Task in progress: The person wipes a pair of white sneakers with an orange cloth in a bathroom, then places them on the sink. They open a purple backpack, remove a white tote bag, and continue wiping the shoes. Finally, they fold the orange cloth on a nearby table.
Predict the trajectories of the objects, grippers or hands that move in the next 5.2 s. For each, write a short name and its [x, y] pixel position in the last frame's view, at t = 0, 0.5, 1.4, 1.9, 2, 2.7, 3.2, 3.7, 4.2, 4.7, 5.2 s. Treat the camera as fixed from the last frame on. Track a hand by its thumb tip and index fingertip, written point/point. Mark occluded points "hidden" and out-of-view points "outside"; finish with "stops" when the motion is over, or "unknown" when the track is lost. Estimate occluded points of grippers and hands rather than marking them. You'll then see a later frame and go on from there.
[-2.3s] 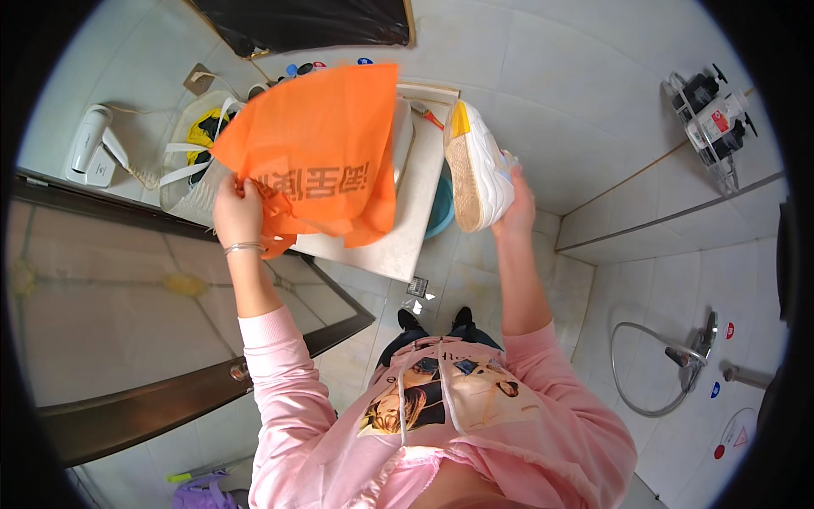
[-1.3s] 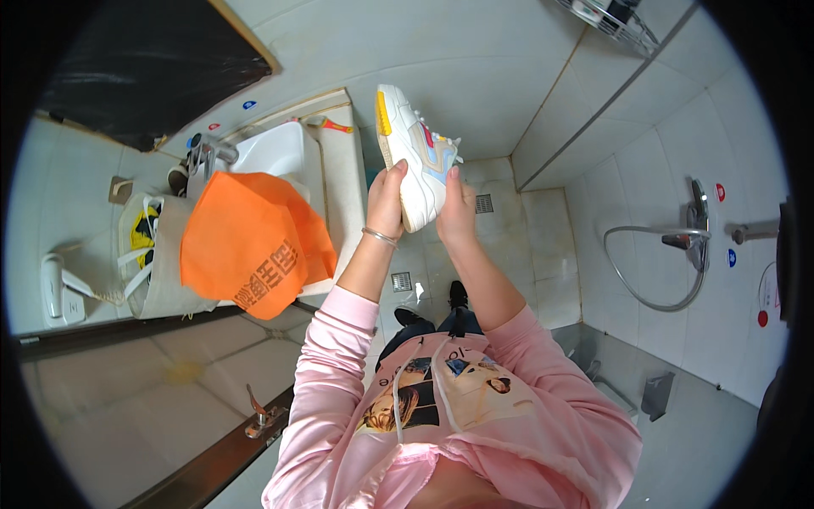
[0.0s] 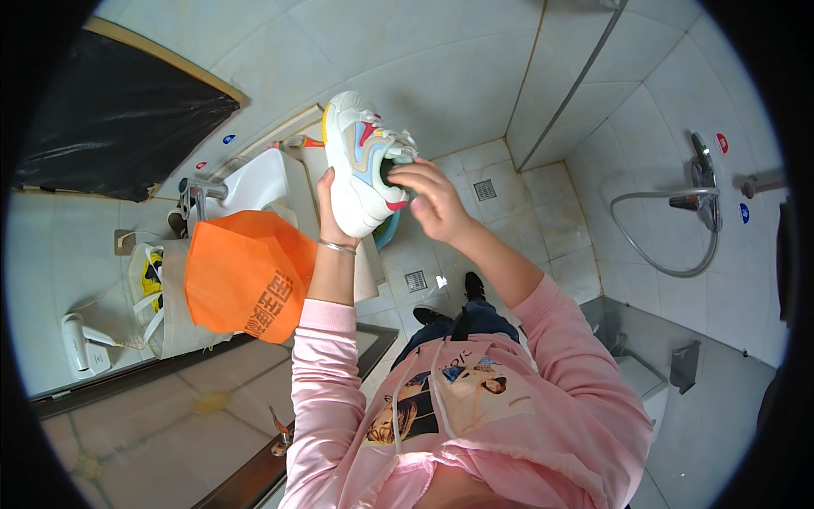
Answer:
orange cloth bag with black print: [248, 275] [248, 275] [248, 275] [248, 275] [248, 275] [248, 275] [237, 293] [268, 306] [271, 311] [259, 280] [259, 280]
white sneaker with red and blue accents: [365, 163] [376, 156] [448, 126] [408, 119] [396, 123] [415, 144] [307, 164] [258, 177] [267, 175] stops
white sneaker with red and blue accents: hidden hidden hidden hidden hidden hidden [276, 221] [276, 221] [260, 223] [291, 159] [410, 114]
left hand: [326, 169]/[360, 150] [362, 181]/[361, 155] [422, 173]/[421, 117] [385, 126]/[402, 124] [375, 129]/[398, 125] [405, 136]/[415, 146] [254, 219]/[222, 205] [263, 271]/[263, 273] [241, 276]/[243, 286] [269, 202]/[276, 191] [404, 119]/[408, 127]
right hand: [411, 200]/[396, 180] [445, 143]/[407, 161] [451, 116]/[429, 118] [455, 129]/[435, 129] [425, 164]/[427, 160] [445, 134]/[429, 147] [307, 166]/[332, 156] [269, 205]/[257, 199] [256, 222]/[264, 203] [331, 183]/[336, 162] [438, 147]/[437, 166]

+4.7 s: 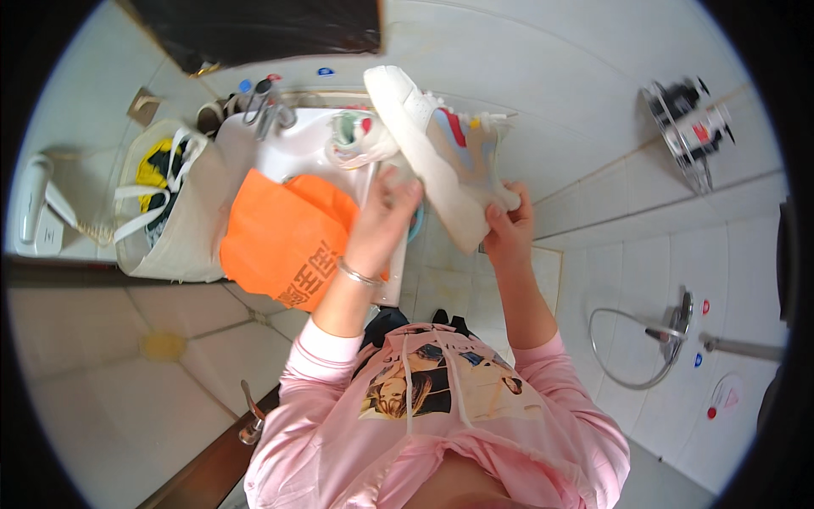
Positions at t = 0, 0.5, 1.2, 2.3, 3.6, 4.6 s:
white sneaker with red and blue accents: [439, 153] [547, 185] [565, 200] [570, 215] [540, 201] [543, 238]
left hand: [411, 183]/[403, 171] [557, 194]/[538, 192] [587, 211]/[568, 209] [573, 201]/[580, 216] [555, 217]/[546, 211] [541, 277]/[547, 220]
right hand: [485, 209]/[495, 192] [563, 229]/[547, 239] [588, 228]/[569, 221] [606, 231]/[584, 232] [537, 226]/[534, 213] [565, 238]/[554, 232]

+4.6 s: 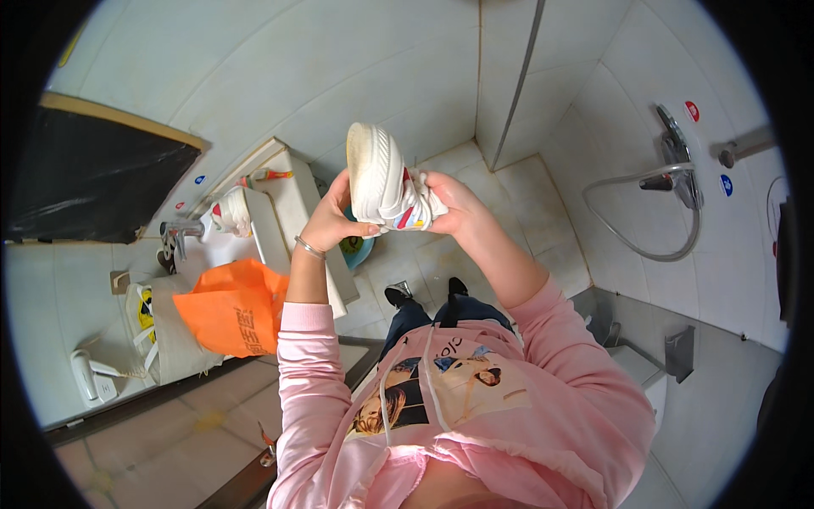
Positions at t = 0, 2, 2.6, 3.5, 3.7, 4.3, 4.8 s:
orange cloth bag with black print: [234, 308] [201, 345] [200, 351] [212, 354] [210, 350] [205, 353] [214, 354]
white sneaker with red and blue accents: [388, 185] [216, 268] [230, 264] [227, 268] [225, 267] [204, 272] [227, 274]
left hand: [380, 231]/[371, 168] [221, 364]/[210, 355] [244, 353]/[241, 340] [239, 345]/[238, 339] [233, 342]/[235, 338] [214, 330]/[212, 331] [226, 346]/[225, 348]
right hand: [405, 168]/[383, 174] [242, 260]/[234, 252] [246, 245]/[246, 244] [257, 257]/[240, 248] [255, 258]/[236, 247] [243, 335]/[223, 313] [221, 271]/[232, 259]

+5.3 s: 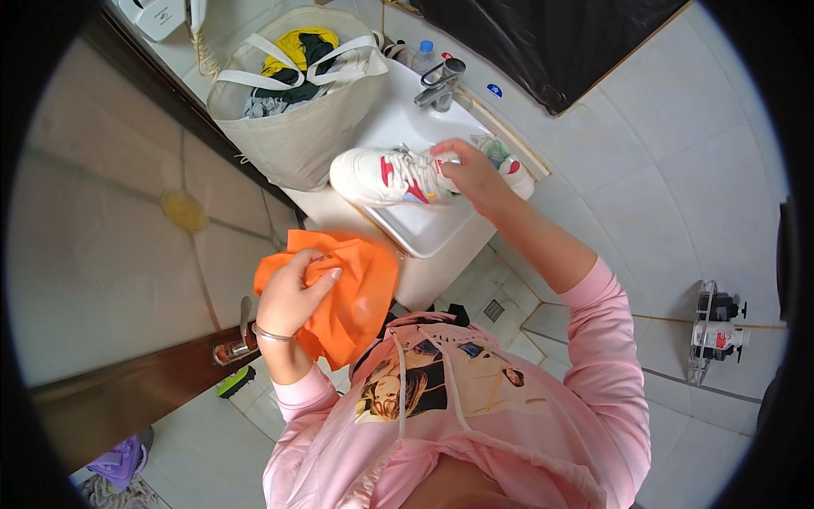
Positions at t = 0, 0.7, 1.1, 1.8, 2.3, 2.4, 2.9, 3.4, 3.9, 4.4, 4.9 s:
orange cloth bag with black print: [338, 290] [318, 305] [331, 301] [357, 279] [350, 287] [347, 287] [338, 293] [345, 293] [351, 294] [366, 290] [376, 284]
white sneaker with red and blue accents: [506, 169] [506, 169] [506, 169] [481, 169] [466, 166] [468, 172] [403, 215] [403, 217] [396, 215] [396, 211] [413, 210]
white sneaker with red and blue accents: [392, 177] [385, 186] [363, 175] stops
left hand: [334, 272]/[318, 258] [299, 294]/[283, 282] [321, 290]/[301, 278] [355, 268]/[336, 249] [345, 279]/[327, 262] [339, 278]/[321, 262] [327, 283]/[311, 270] [337, 283]/[319, 266] [344, 284]/[325, 268] [350, 277]/[330, 253] [361, 307]/[348, 279]
right hand: [439, 168]/[430, 150] [414, 157]/[406, 154] [392, 148]/[393, 145] [472, 144]/[484, 144] [483, 153]/[486, 132] [490, 158]/[486, 135] [423, 190]/[418, 172] [420, 182]/[411, 192] [415, 182]/[409, 183] [414, 198]/[422, 170] [406, 240]/[390, 228]

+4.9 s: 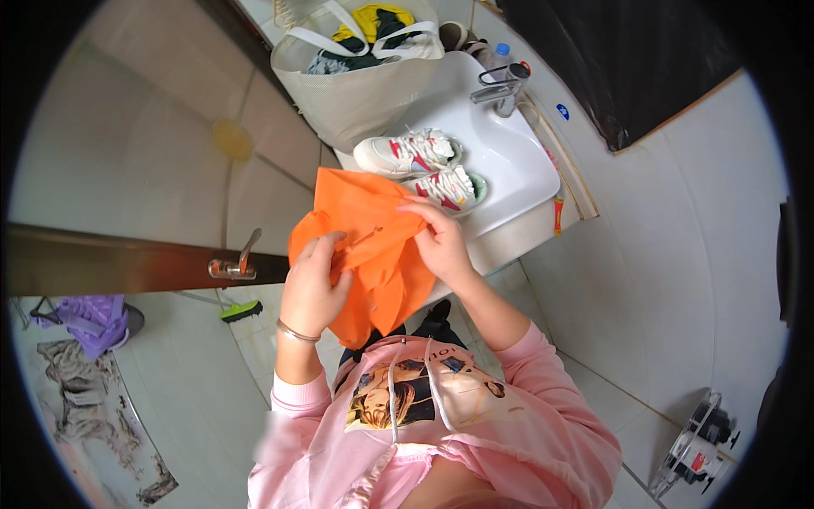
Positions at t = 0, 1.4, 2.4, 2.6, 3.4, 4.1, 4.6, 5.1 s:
orange cloth bag with black print: [368, 255] [266, 301] [253, 311] [229, 325] [193, 383] [240, 359] [276, 322] [269, 302]
left hand: [344, 270]/[342, 239] [233, 280]/[237, 272] [198, 304]/[202, 305] [182, 314]/[184, 312] [186, 382]/[173, 382] [199, 389]/[203, 383] [243, 311]/[250, 287] [260, 302]/[265, 291]
right hand: [414, 225]/[402, 208] [380, 291]/[380, 239] [289, 254]/[291, 247] [249, 283]/[247, 271] [196, 348]/[190, 345] [274, 253]/[273, 249] [308, 337]/[295, 314] [282, 323]/[277, 302]

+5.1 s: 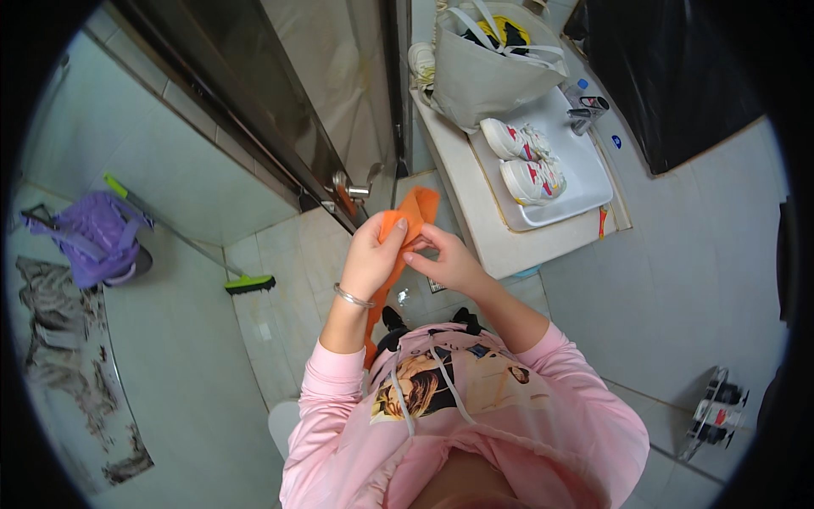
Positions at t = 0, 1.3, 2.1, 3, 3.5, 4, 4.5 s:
orange cloth bag with black print: [402, 229] [449, 159] [401, 143] [352, 120] [444, 129] [489, 195] [491, 204]
white sneaker with yellow sole and laces: [422, 66] hidden [427, 82] [390, 75] [588, 140] [598, 164] [597, 168]
left hand: [403, 222]/[404, 215] [435, 83]/[428, 80] [402, 104]/[397, 105] [389, 103]/[389, 104] [508, 186]/[509, 139] [563, 236]/[558, 204] [567, 224]/[559, 208]
right hand: [407, 256]/[402, 234] [497, 137]/[493, 127] [422, 87]/[431, 97] [398, 104]/[405, 96] [615, 167]/[598, 142] [616, 178]/[614, 164] [615, 181]/[615, 170]

